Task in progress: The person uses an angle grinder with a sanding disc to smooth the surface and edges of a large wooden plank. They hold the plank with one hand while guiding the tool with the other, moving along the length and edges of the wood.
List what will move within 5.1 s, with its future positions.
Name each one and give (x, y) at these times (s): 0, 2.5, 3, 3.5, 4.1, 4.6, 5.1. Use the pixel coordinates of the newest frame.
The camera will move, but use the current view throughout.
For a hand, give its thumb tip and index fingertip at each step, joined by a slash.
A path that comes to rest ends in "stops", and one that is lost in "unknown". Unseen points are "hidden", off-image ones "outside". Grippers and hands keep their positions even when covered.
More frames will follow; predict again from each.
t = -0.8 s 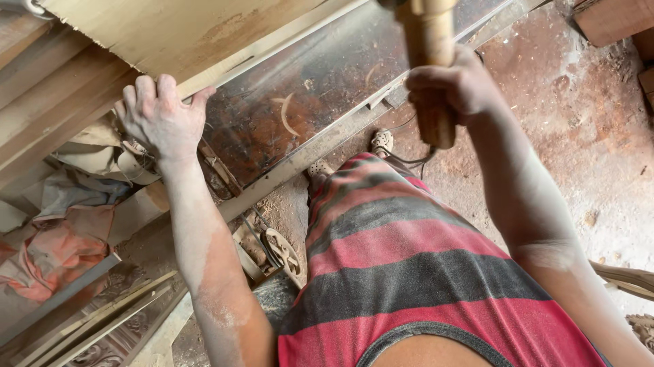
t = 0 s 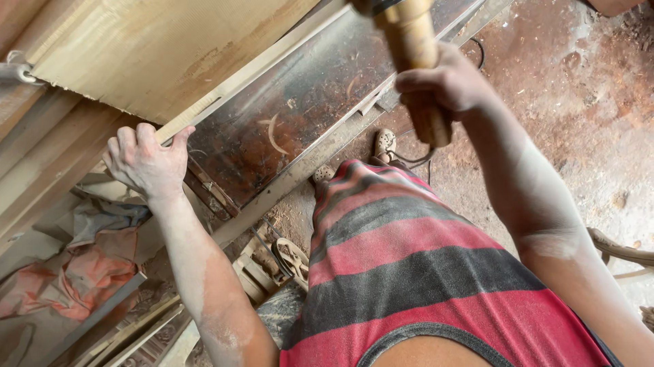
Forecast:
yellow angle grinder with sanding disc: (413, 51) (180, 173) (155, 179) (150, 178) (222, 152) (169, 177) (168, 186)
long pale wooden plank: (271, 57) (263, 55) (266, 42) (256, 51) (279, 40) (270, 53) (264, 69)
left hand: (194, 135)/(155, 146) (184, 116)/(156, 113) (183, 110)/(158, 103) (178, 111)/(149, 107) (181, 118)/(144, 110) (185, 117)/(161, 112) (179, 117)/(153, 111)
right hand: (400, 84)/(402, 70) (195, 208)/(199, 187) (176, 213)/(179, 190) (166, 212)/(172, 190) (228, 185)/(232, 168) (181, 212)/(186, 186) (179, 219)/(186, 191)

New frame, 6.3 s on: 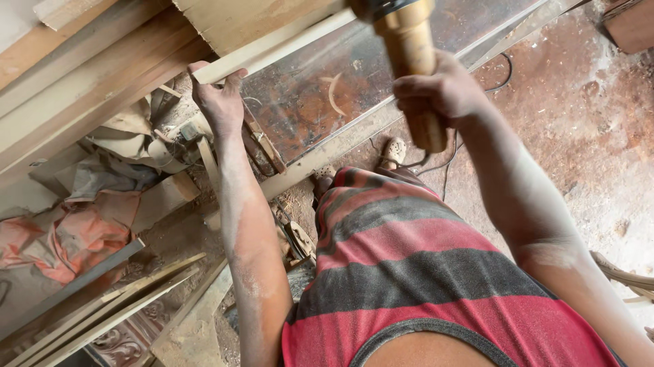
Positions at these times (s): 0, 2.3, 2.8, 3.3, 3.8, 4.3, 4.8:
yellow angle grinder with sanding disc: (411, 51) hidden (638, 123) (609, 170) (620, 160) (635, 168) (616, 162)
long pale wooden plank: (291, 38) outside outside outside outside (455, 37) (446, 35)
left hand: (240, 66)/(219, 68) outside outside outside (430, 60)/(441, 25) (421, 96)/(425, 68) (426, 95)/(434, 63)

